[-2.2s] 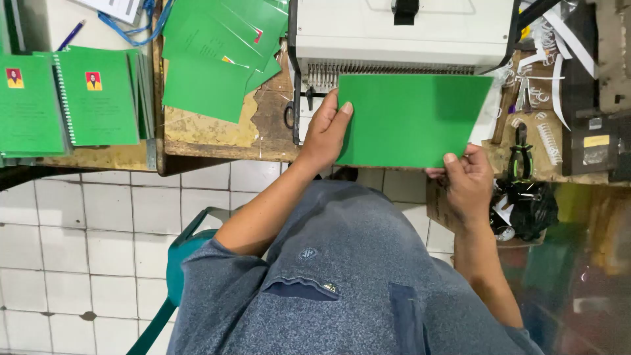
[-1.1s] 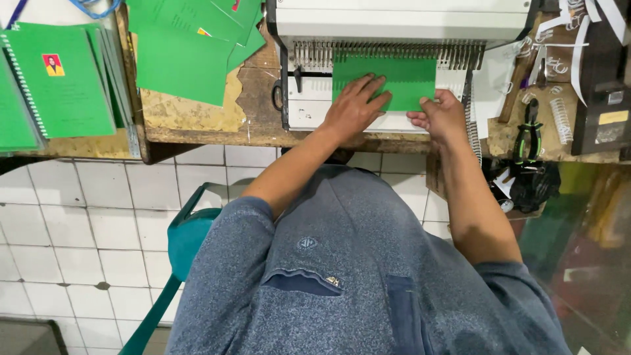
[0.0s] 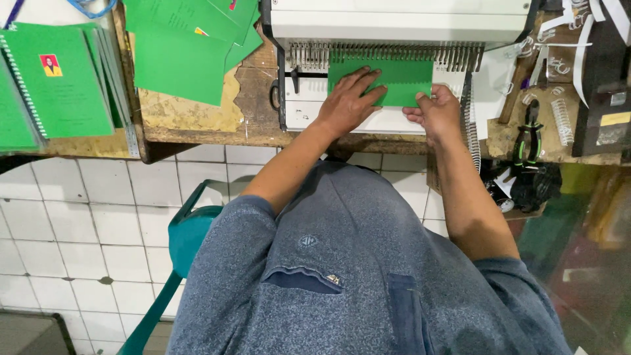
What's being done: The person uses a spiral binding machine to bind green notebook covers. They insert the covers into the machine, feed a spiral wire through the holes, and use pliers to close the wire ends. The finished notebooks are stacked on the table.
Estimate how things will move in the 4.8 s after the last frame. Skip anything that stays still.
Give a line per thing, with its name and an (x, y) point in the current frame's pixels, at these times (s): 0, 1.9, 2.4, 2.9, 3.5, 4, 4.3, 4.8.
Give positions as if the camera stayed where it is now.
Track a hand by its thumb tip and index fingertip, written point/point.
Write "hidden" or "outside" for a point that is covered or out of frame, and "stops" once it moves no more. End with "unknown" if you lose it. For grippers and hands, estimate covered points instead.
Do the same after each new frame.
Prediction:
green cover sheet: (382, 82) (377, 75) (377, 77) (371, 77) (369, 133) (328, 227) (298, 211) (285, 224)
black binding machine lever: hidden hidden (508, 105) hidden hidden outside stops
left hand: (376, 106)/(385, 89) (371, 99)/(380, 81) (369, 101)/(377, 83) (368, 101)/(375, 85) (371, 185)/(374, 155) (301, 214)/(313, 212) (265, 209)/(271, 200) (255, 223)/(261, 215)

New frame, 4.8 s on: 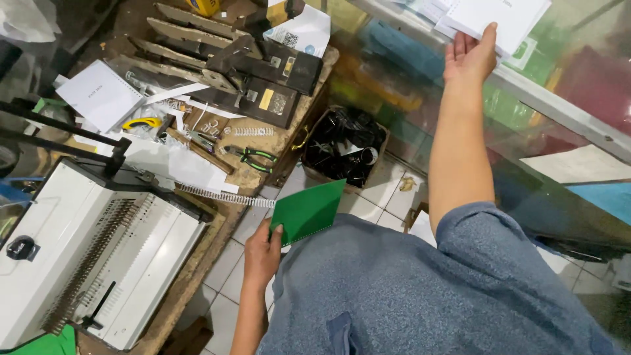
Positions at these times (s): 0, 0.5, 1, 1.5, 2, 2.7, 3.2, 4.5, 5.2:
green cover sheet: (308, 211) (362, 141) hidden hidden hidden hidden outside outside outside
stack of white punched pages: (496, 16) (617, 25) outside outside outside outside hidden hidden hidden
long white spiral binding wire: (225, 196) (225, 196) (225, 196) (225, 196) (225, 196) (225, 196) (225, 196) outside (420, 17)
left hand: (279, 230)/(280, 219) (264, 167)/(262, 146) outside outside outside outside (320, 30)/(304, 33) (458, 15)/outside (403, 51)/(383, 31)
right hand: (497, 26)/(477, 26) (589, 80)/(622, 70) (629, 7)/outside outside outside outside outside outside (440, 4)/outside

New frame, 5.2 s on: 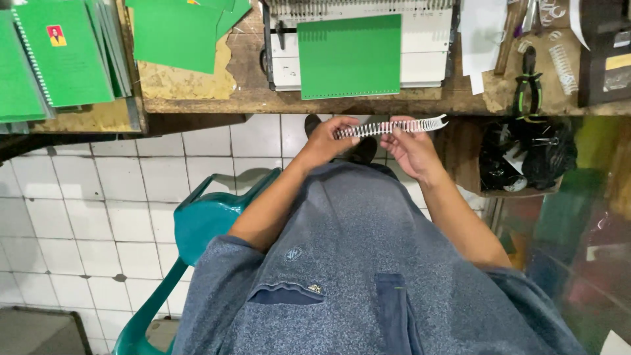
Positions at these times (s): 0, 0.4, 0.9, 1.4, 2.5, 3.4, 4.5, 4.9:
long white spiral binding wire: (390, 127) (387, 116) (389, 121) (386, 117) (387, 114) (393, 120) (380, 111) (384, 111)
left hand: (357, 142)/(356, 121) (344, 121)/(337, 110) (344, 123)/(337, 111) (332, 118)/(331, 113) (337, 113)/(325, 105) (349, 119)/(346, 116) (334, 112)/(331, 107) (330, 113)/(326, 108)
right hand: (398, 131)/(396, 117) (390, 116)/(388, 119) (393, 118)/(392, 126) (386, 115)/(384, 122) (359, 111)/(360, 123) (362, 117)/(361, 125) (376, 105)/(385, 108) (390, 104)/(400, 108)

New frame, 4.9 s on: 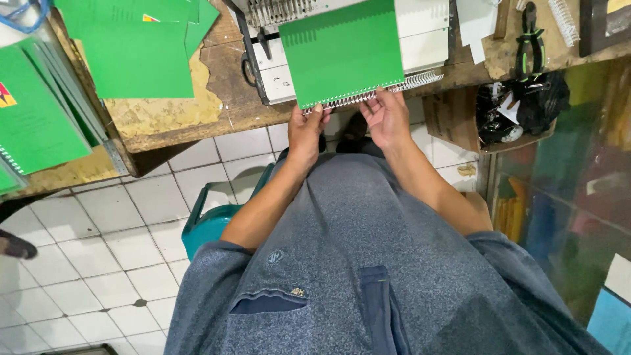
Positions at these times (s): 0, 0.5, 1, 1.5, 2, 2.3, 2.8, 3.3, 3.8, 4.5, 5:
long white spiral binding wire: (371, 95) (374, 95) (376, 96) (375, 97) (369, 94) (369, 93) (360, 97) (366, 98) (372, 96) (370, 93) (350, 89)
left hand: (319, 104)/(314, 101) (317, 107)/(312, 103) (317, 107)/(313, 103) (328, 110)/(327, 108) (366, 91)/(369, 102) (365, 91)/(364, 102) (365, 94)/(364, 100) (333, 100)/(333, 108) (309, 104)/(309, 99) (334, 102)/(333, 101) (341, 100)/(338, 95)
right hand: (378, 88)/(389, 91) (388, 87)/(399, 91) (391, 90)/(400, 90) (392, 93)/(399, 87) (383, 88)/(387, 84) (380, 91)/(384, 86) (374, 94)/(377, 91) (381, 96)/(382, 95) (388, 94)/(390, 93) (382, 92)/(384, 91) (434, 81)/(440, 75)

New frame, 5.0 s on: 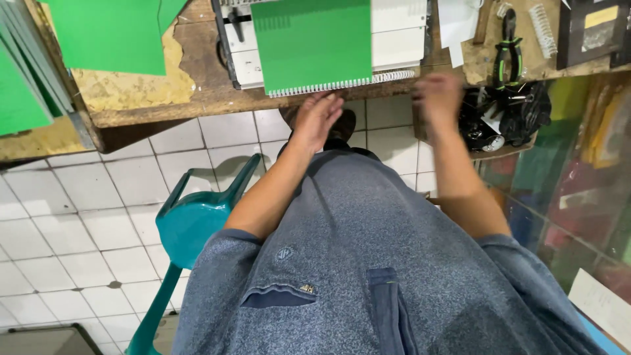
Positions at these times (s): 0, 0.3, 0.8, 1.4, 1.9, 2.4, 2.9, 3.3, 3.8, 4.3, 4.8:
green cover sheet: (314, 41) (314, 41) (314, 41) (314, 41) (314, 41) (314, 41) (314, 41) (314, 41) (295, 22) outside outside
stack of white punched pages: hidden hidden hidden hidden hidden hidden hidden hidden hidden (318, 46) outside
long white spiral binding wire: (340, 85) (331, 86) (333, 89) (333, 92) (331, 93) (329, 92) (304, 91) (304, 91) (296, 86) (265, 59) outside
green and black pliers: (509, 49) (503, 42) (396, 123) (366, 117) (363, 119) (366, 118) (446, 92) (426, 60) stops
short white spiral wire offcut: hidden hidden hidden hidden hidden hidden (398, 88) (400, 82) (485, 41) (452, 119) (452, 119)
left hand: (331, 96)/(327, 91) (345, 76)/(358, 79) (345, 76)/(356, 86) (347, 78)/(356, 87) (347, 79)/(358, 88) (367, 82)/(363, 91) (375, 87)/(371, 91) (379, 80)/(377, 91) (305, 87)/(312, 73) (307, 56)/(301, 37) (230, 23)/outside
right hand: (425, 79)/(431, 73) (490, 64)/(521, 36) (373, 135)/(378, 133) (366, 133)/(372, 131) (367, 132)/(372, 131) (362, 129)/(370, 126) (437, 103)/(449, 96) (395, 101)/(398, 71) (483, 57)/(492, 47) (386, 104)/(387, 81) (443, 21)/(448, 26)

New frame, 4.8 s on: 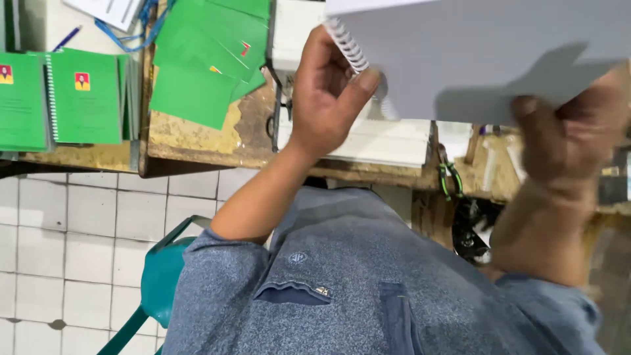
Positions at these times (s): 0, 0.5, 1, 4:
green cover sheet: (416, 25) outside hidden (395, 26)
stack of white punched pages: (478, 59) outside (387, 17) (406, 37)
long white spiral binding wire: (347, 44) (381, 24) (389, 20) hidden
left hand: (373, 78)/(360, 35) (325, 19)/(325, 1) (332, 33)/(335, 15) (331, 51)/(328, 38)
right hand: (528, 94)/(525, 97) outside (443, 10)/outside unknown

